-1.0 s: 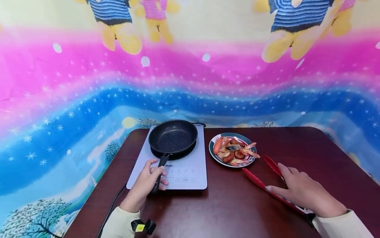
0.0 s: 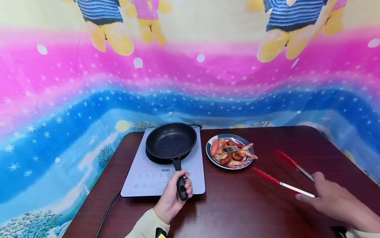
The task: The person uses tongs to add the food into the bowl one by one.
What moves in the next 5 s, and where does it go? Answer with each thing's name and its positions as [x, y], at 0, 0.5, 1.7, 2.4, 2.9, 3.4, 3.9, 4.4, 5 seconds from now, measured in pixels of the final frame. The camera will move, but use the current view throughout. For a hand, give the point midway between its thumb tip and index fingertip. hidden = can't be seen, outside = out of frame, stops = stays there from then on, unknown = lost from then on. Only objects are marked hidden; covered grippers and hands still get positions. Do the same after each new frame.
red-tipped tongs: [294, 178] [247, 151] [233, 151] [235, 150] [246, 141] [268, 152] [270, 154] [268, 154] [267, 150]
yellow-orange shrimp: [246, 153] [246, 153] [246, 153] [246, 153] [246, 153] [246, 153] [246, 153] [243, 149] [240, 147]
left hand: [188, 175] [201, 176] [175, 185] [131, 174] [137, 166] [140, 164] [142, 160] [147, 161] [148, 162]
right hand: [306, 187] [259, 158] [240, 158] [243, 156] [254, 146] [281, 161] [285, 164] [281, 164] [278, 155]

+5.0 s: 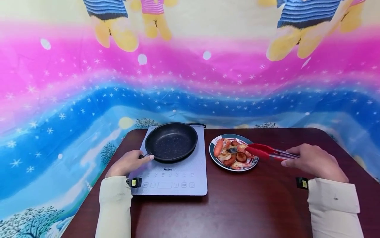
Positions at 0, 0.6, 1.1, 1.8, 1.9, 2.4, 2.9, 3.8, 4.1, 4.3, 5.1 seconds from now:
red-tipped tongs: [273, 153] [228, 140] [196, 144] [202, 140] [210, 138] [241, 141] [238, 153] [259, 144] [263, 159] stops
yellow-orange shrimp: [245, 149] [200, 133] [171, 139] [177, 147] stops
right hand: [284, 159] [240, 147] [208, 149] [214, 145] [221, 143] [252, 147] [248, 161] [272, 149] [276, 164] stops

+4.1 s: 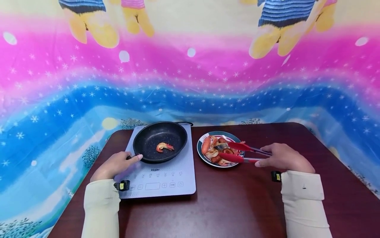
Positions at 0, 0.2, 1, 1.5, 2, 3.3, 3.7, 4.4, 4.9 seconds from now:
red-tipped tongs: [248, 155] [248, 154] [250, 154] [250, 148] [244, 146] [206, 140] [197, 145] [223, 148] [242, 140]
round brown mushroom cap: [228, 152] [228, 152] [230, 150] [228, 146] [223, 143] [185, 134] [176, 144] [171, 144] [171, 144]
right hand: [261, 159] [261, 161] [262, 159] [261, 153] [254, 151] [219, 146] [209, 150] [235, 150] [255, 144]

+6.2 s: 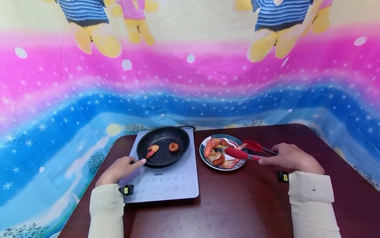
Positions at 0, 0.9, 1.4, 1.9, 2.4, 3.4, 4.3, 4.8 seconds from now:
red-tipped tongs: [256, 153] [260, 159] [256, 147] [245, 144] [200, 150] [198, 158] [239, 157] [229, 162]
pink shrimp: [239, 149] [238, 157] [235, 142] [227, 139] [173, 147] [171, 156] stops
right hand: [268, 162] [272, 166] [268, 155] [254, 151] [212, 156] [209, 164] [252, 164] [240, 166]

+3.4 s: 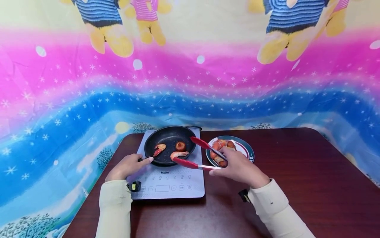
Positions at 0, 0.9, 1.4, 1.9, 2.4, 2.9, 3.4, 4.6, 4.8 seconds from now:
red-tipped tongs: [205, 158] [247, 159] [236, 164] [238, 160] [239, 160] [243, 155] [231, 145] [182, 140] [184, 141]
pale grilled garlic slice: [221, 157] [221, 157] [221, 157] [222, 156] [223, 156] [224, 150] [211, 138] [168, 139] [171, 141]
right hand: [216, 164] [259, 167] [247, 167] [249, 166] [250, 164] [254, 160] [244, 150] [188, 146] [190, 147]

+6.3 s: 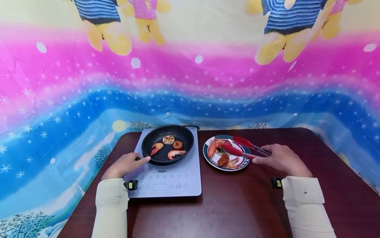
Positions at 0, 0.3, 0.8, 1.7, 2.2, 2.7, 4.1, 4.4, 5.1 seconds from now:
red-tipped tongs: [249, 151] [250, 161] [246, 164] [244, 162] [244, 161] [244, 158] [189, 151] [182, 151] [187, 150]
reddish-brown food piece: [223, 160] [223, 160] [224, 159] [224, 158] [224, 156] [223, 153] [165, 146] [162, 152] [162, 152]
right hand: [259, 156] [262, 165] [257, 170] [256, 168] [256, 165] [257, 161] [199, 155] [192, 156] [198, 153]

